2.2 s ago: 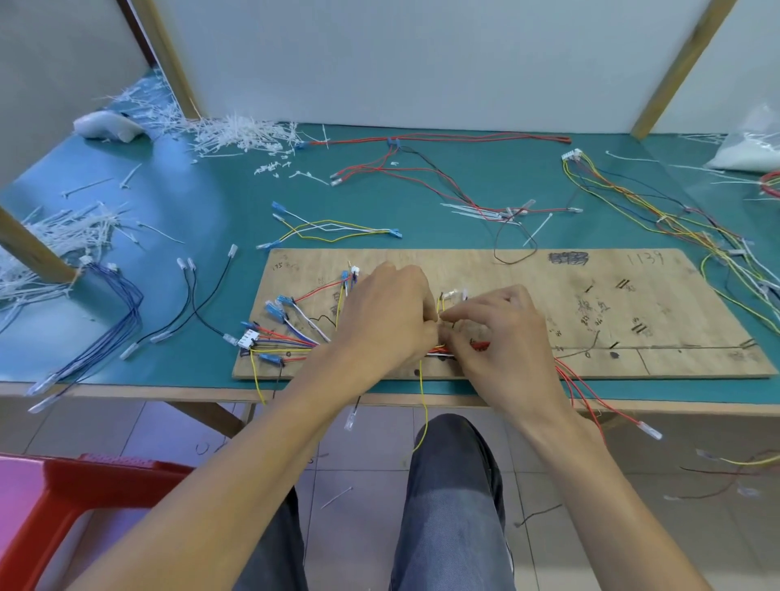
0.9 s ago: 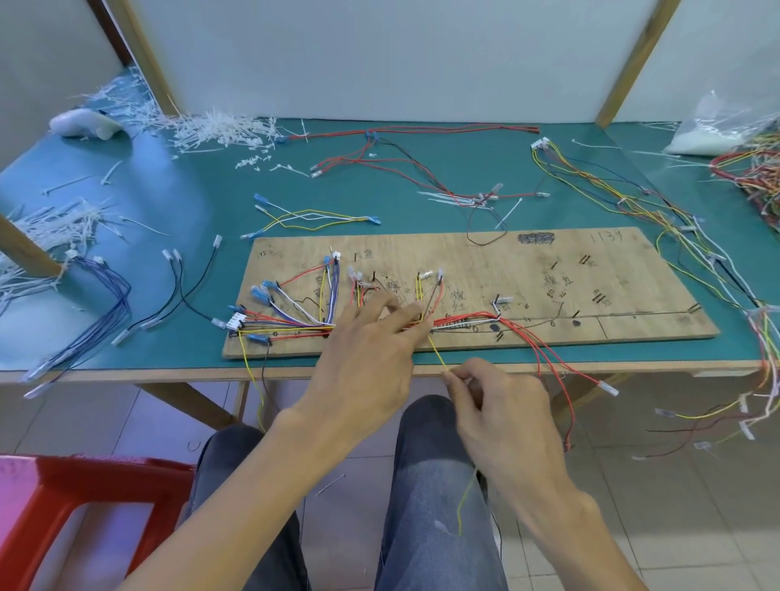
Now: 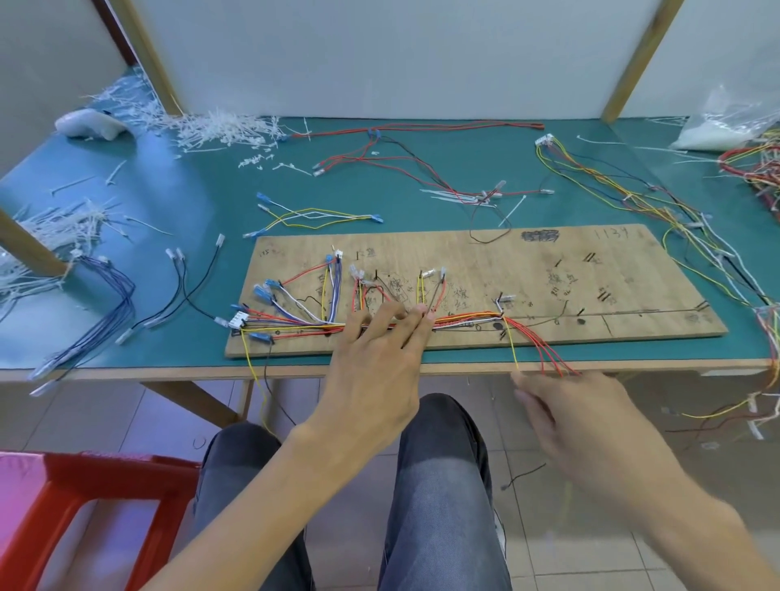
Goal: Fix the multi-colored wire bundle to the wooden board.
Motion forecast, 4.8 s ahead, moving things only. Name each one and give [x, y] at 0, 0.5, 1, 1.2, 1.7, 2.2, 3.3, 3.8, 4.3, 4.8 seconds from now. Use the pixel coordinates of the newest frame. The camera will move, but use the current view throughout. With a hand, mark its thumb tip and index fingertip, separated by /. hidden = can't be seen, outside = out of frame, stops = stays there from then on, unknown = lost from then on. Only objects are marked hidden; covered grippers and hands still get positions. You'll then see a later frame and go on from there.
left hand: [407, 361]/[421, 312] [407, 364]/[420, 316] [406, 374]/[417, 319] [405, 372]/[422, 308] [403, 376]/[424, 315] [424, 370]/[420, 317] [405, 366]/[409, 327] [408, 366]/[418, 317] [409, 364]/[418, 318] [394, 337]/[397, 322]
right hand: [522, 393]/[513, 391] [508, 363]/[505, 355] [466, 351]/[488, 318] [459, 358]/[487, 313] [457, 367]/[479, 318] [460, 366]/[488, 319] [426, 347]/[432, 312] [424, 373]/[442, 316] [513, 326]/[508, 319] [499, 273]/[497, 279]

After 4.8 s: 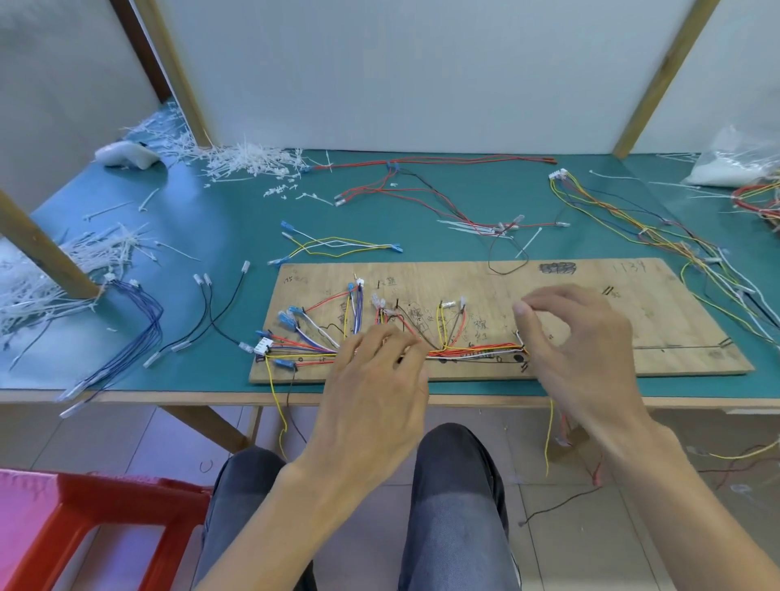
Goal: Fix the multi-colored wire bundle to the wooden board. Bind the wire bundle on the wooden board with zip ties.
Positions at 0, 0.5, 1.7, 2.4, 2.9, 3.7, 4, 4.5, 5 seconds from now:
white zip tie: [529, 241] [529, 241] [523, 247] [469, 241] [424, 314] [314, 365] [315, 353] [325, 302] [350, 342]
left hand: [417, 368]/[420, 352] [396, 358]/[396, 359] [394, 359]/[395, 357] [424, 313]/[426, 298] [395, 320]/[399, 330] [311, 322]/[314, 310] [309, 305]/[333, 294] [329, 349]/[327, 355] [288, 354]/[280, 373]
right hand: [522, 307]/[519, 312] [463, 256]/[456, 255] [533, 247]/[525, 246] [474, 225]/[468, 224] [451, 310]/[447, 312] [336, 390]/[343, 377] [316, 328]/[324, 343] [330, 305]/[332, 312] [367, 297]/[364, 309]

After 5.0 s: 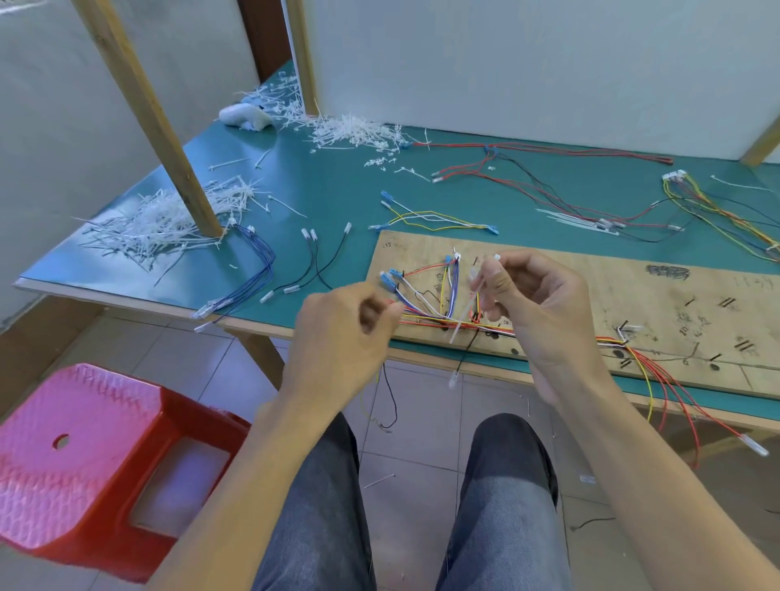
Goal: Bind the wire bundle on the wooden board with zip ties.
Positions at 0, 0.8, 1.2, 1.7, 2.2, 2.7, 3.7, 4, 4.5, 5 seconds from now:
yellow wire with white connector: hidden [364, 397] [423, 382] [501, 357] [504, 348] [507, 351] [515, 446] stops
white zip tie: [473, 301] [397, 451] [471, 464] [537, 399] [532, 388] [537, 389] [463, 283] [476, 281] [455, 285] [457, 288]
left hand: [401, 306]/[391, 322] [380, 357]/[372, 350] [422, 349]/[422, 340] [458, 378]/[456, 338] [453, 370]/[445, 318] [456, 365]/[448, 328] stops
right hand: [490, 263]/[483, 274] [384, 393]/[386, 408] [439, 395]/[439, 411] [508, 354]/[509, 358] [527, 341]/[522, 339] [523, 351]/[523, 353] [468, 267]/[471, 270] [478, 264]/[481, 267] [452, 278]/[460, 269] [459, 278]/[460, 276]

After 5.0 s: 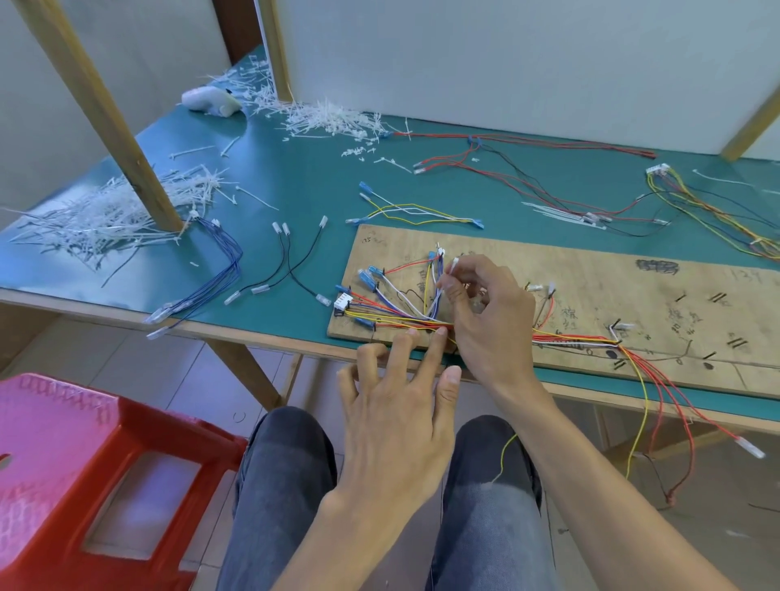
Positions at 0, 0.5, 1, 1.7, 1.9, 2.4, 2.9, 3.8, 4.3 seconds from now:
white zip tie: [442, 286] [443, 283] [433, 292] [434, 294] [434, 297] [433, 300] [433, 300] [430, 288] [429, 290]
left hand: [445, 366]/[435, 331] [437, 377]/[424, 338] [432, 372]/[424, 333] [412, 340]/[423, 330] [413, 339]/[424, 333] [438, 312]/[433, 303] [437, 306]/[403, 295] [426, 295]/[424, 296] [426, 290]/[427, 307]
right hand: [444, 276]/[446, 273] [441, 274]/[444, 274] [428, 289]/[430, 288] [429, 292]/[427, 299] [431, 293]/[428, 301] [432, 299]/[434, 293] [433, 302]/[436, 295] [418, 311]/[422, 302] [419, 306]/[422, 302]

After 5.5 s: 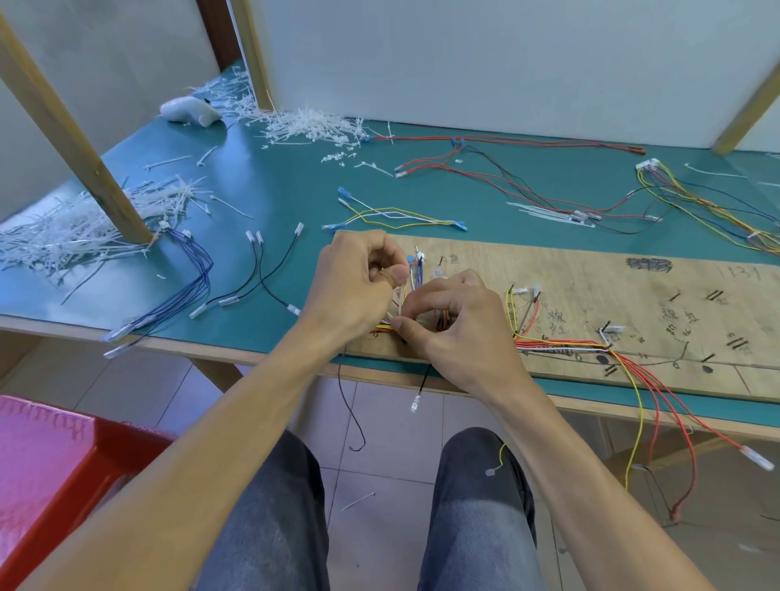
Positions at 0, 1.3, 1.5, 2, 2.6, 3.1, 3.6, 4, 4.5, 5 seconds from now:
yellow wire with white connector: [501, 456] [501, 456] [501, 456] [501, 456] [434, 368] [412, 372] [385, 390] stops
left hand: [397, 276]/[404, 278] [404, 289]/[401, 294] [410, 312]/[402, 309] [409, 337]/[390, 322] [408, 338]/[395, 325] [427, 340]/[392, 323] [414, 341]/[392, 324] [411, 339]/[389, 327] [410, 347]/[394, 330] [412, 344]/[396, 329]
right hand: [394, 321]/[400, 321] [401, 326]/[400, 319] [438, 305]/[422, 291] [469, 303]/[458, 295] [451, 385]/[435, 362] [420, 396]/[414, 394] [548, 263]/[543, 263] [593, 236]/[592, 235] [588, 226]/[577, 208] [599, 231]/[593, 214]

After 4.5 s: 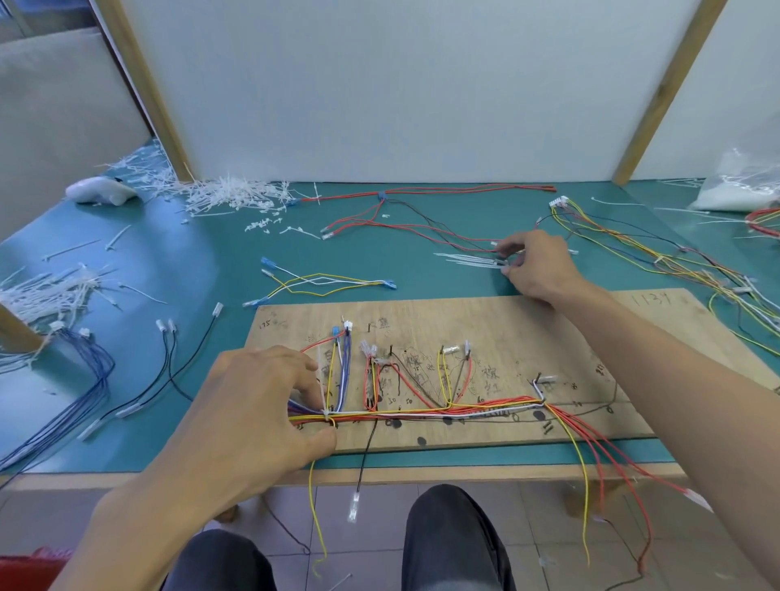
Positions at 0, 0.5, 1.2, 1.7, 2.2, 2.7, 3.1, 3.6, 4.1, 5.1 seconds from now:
white zip tie: hidden hidden [485, 267] [478, 256] [385, 408] [386, 452] [422, 396] [399, 383] [398, 386] [401, 394]
left hand: [333, 441]/[317, 421] [335, 438]/[319, 419] [336, 437]/[318, 422] [338, 437]/[317, 419] [372, 426]/[364, 422] [370, 450]/[370, 468] [341, 442]/[342, 435] [353, 427]/[355, 412] [343, 394]/[350, 400] [350, 384]/[343, 399]
right hand: [512, 269]/[500, 252] [523, 272]/[514, 257] [521, 274]/[507, 273] [507, 264]/[493, 260] [452, 421]/[389, 400] [406, 445]/[402, 438] [458, 367]/[452, 350] [431, 345]/[431, 330] [423, 359]/[426, 346] [417, 363]/[420, 360]

